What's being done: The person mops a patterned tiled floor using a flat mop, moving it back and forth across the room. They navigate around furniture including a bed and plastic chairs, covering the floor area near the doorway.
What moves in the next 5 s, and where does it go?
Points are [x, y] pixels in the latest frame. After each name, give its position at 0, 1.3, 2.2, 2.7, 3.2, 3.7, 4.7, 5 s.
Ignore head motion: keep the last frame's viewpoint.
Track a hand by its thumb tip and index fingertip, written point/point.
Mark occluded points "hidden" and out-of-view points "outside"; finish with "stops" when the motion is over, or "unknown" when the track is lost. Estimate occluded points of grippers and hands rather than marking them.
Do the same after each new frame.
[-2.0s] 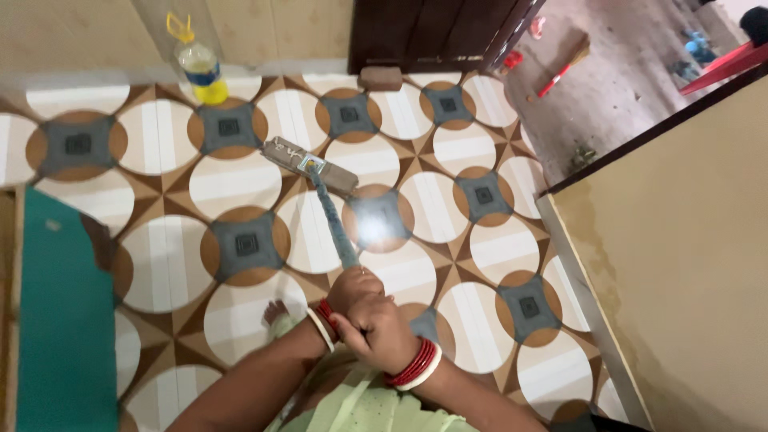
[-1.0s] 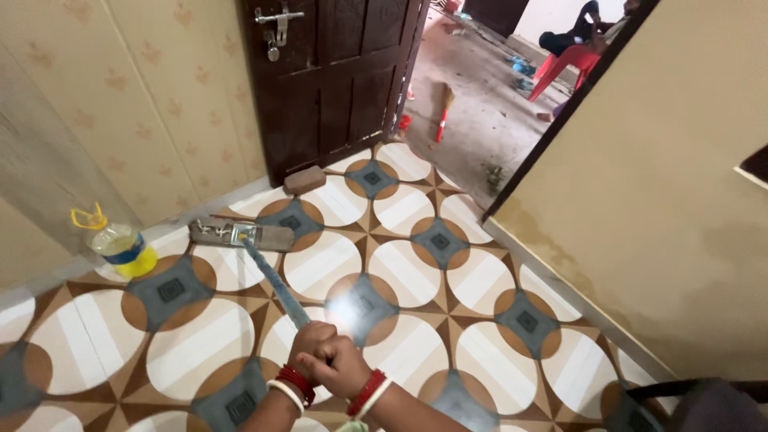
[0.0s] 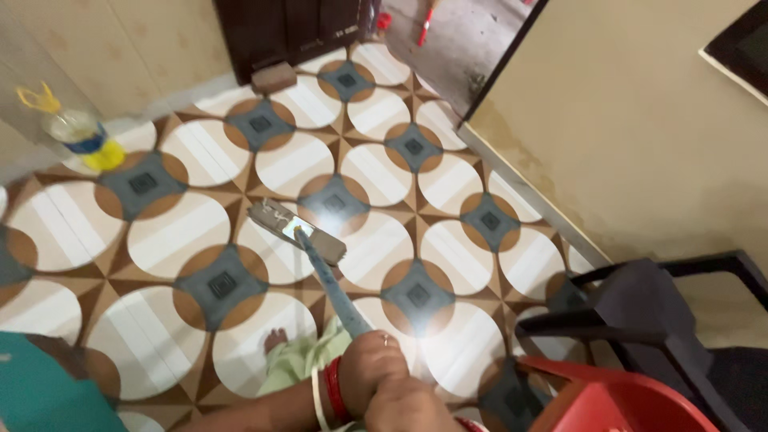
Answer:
flat mop with blue handle: [319, 264] [133, 159] [181, 125] [272, 95] [326, 59] [271, 42] [278, 9] [328, 1]
left hand: [402, 400]/[388, 382] [230, 259]/[226, 246] [240, 224]/[231, 217] [307, 195]/[298, 192] [352, 143]/[349, 140] [300, 120]/[296, 118] [295, 99]/[295, 100] [337, 83]/[336, 83]
right hand: [354, 425]/[390, 424] [134, 225]/[158, 255] [130, 201]/[151, 216] [242, 169]/[256, 183] [319, 104]/[326, 121] [261, 87]/[275, 111] [244, 47]/[251, 64] [304, 31]/[312, 47]

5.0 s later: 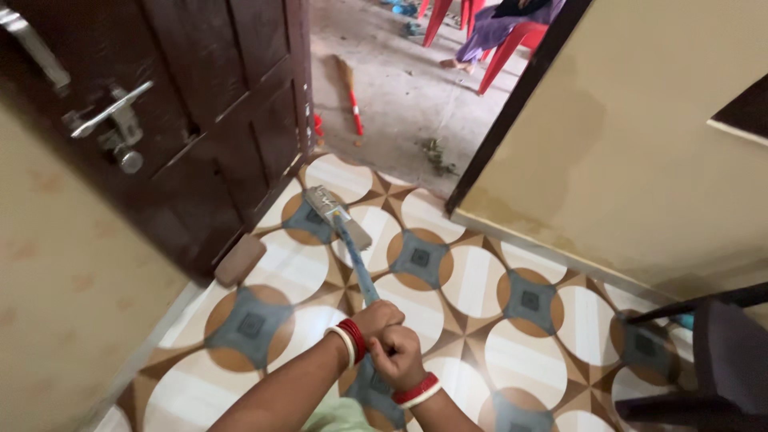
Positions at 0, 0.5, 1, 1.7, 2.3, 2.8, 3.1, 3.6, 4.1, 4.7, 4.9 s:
flat mop with blue handle: [352, 250] [344, 216] [238, 273] [224, 226] [319, 163] [294, 178] [213, 223] [165, 252] [91, 359] [90, 406] [140, 352]
left hand: [397, 334]/[390, 330] [384, 291]/[380, 287] [274, 385]/[273, 372] [256, 334]/[248, 323] [336, 243]/[330, 239] [306, 284]/[301, 277] [218, 369]/[215, 349] [175, 391]/[179, 370] outside outside outside
right hand: [369, 341]/[388, 355] [365, 280]/[378, 300] [210, 368]/[241, 397] [164, 307]/[188, 333] [292, 211]/[306, 230] [268, 259]/[276, 283] [160, 329]/[173, 365] [25, 399]/[90, 396] outside outside outside

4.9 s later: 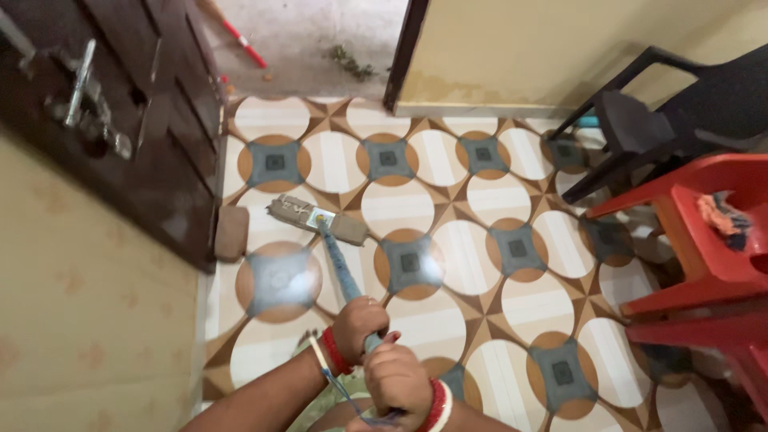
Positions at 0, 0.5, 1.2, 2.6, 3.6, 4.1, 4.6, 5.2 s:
flat mop with blue handle: [335, 254] [307, 152] [341, 275] [346, 146] [365, 302] [374, 275] [356, 189] [404, 261]
left hand: [399, 336]/[377, 334] [361, 218]/[348, 218] [421, 354]/[409, 330] [379, 201]/[372, 199] [400, 355]/[397, 360] [411, 346]/[411, 354] [380, 241]/[380, 249] [441, 334]/[431, 331]
right hand: [358, 418]/[389, 404] [315, 233]/[334, 232] [402, 389]/[417, 398] [360, 209]/[371, 217] outside outside/[421, 425] [375, 279]/[378, 285] [458, 398]/[463, 410]

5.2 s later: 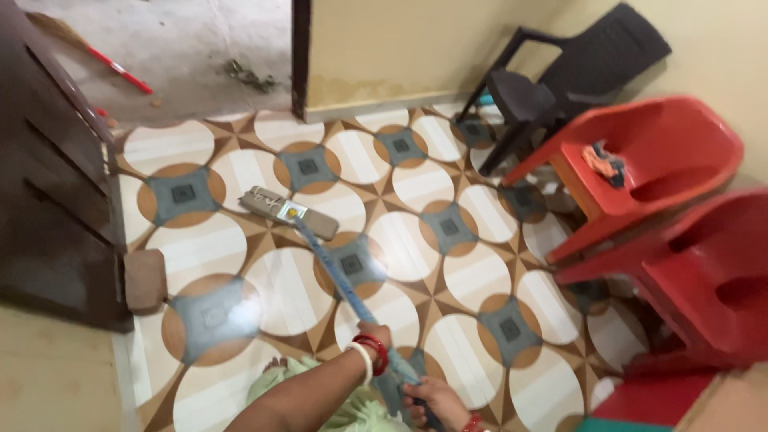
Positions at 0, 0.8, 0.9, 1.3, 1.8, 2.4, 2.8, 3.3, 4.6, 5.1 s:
flat mop with blue handle: [331, 268] [450, 310] [447, 305] [444, 296] [458, 283] [466, 325] [469, 349] [480, 301] [510, 201] [539, 186]
left hand: [383, 328]/[374, 328] [466, 388]/[463, 394] [466, 380]/[461, 384] [461, 373]/[451, 369] [477, 392]/[474, 386] [479, 416]/[469, 399] outside [513, 406]/[517, 414] [563, 279]/[564, 277] [572, 238]/[573, 241]
right hand: [406, 385]/[413, 395] outside/[458, 431] outside/[456, 425] outside/[462, 422] [461, 392]/[470, 380] outside outside outside/[508, 420] [564, 294]/[569, 278] [592, 249]/[587, 237]

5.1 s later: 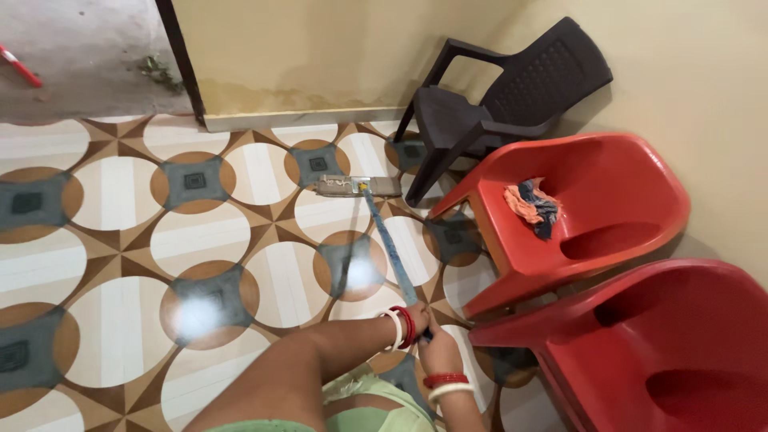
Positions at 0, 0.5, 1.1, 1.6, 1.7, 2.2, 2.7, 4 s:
flat mop with blue handle: [388, 242] [407, 274] [415, 224] [405, 140] [400, 135] [420, 164] [475, 250] [406, 147]
left hand: [429, 313]/[432, 316] [477, 372]/[477, 374] [481, 323]/[480, 327] [442, 194]/[444, 190] [435, 186]/[437, 182] [437, 220]/[447, 212] [554, 340]/[557, 327] [456, 210]/[451, 201]
right hand: [423, 339]/[426, 320] [475, 403]/[485, 384] [481, 326]/[491, 319] [447, 204]/[450, 195] [441, 200]/[443, 190] [487, 238]/[484, 219] [593, 360]/[576, 330] [474, 201]/[473, 190]

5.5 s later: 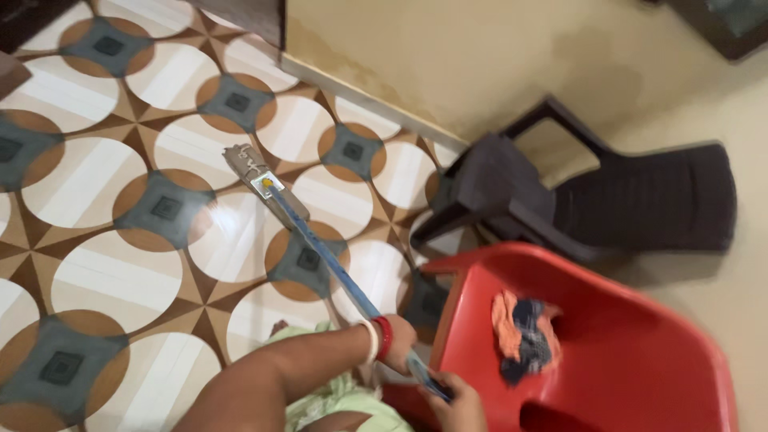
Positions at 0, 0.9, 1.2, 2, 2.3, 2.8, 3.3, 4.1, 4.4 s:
flat mop with blue handle: [322, 250] [276, 170] [268, 248] [71, 360] outside outside outside outside outside
left hand: [409, 374]/[398, 356] [359, 245]/[350, 235] [378, 296]/[364, 286] [237, 306]/[230, 309] [133, 315]/[122, 321] [90, 298]/[72, 309] outside outside outside
right hand: [425, 391]/[431, 375] [357, 269]/[357, 244] [395, 332]/[384, 302] [250, 353]/[230, 337] [133, 349]/[108, 338] [75, 327]/[44, 313] outside outside outside

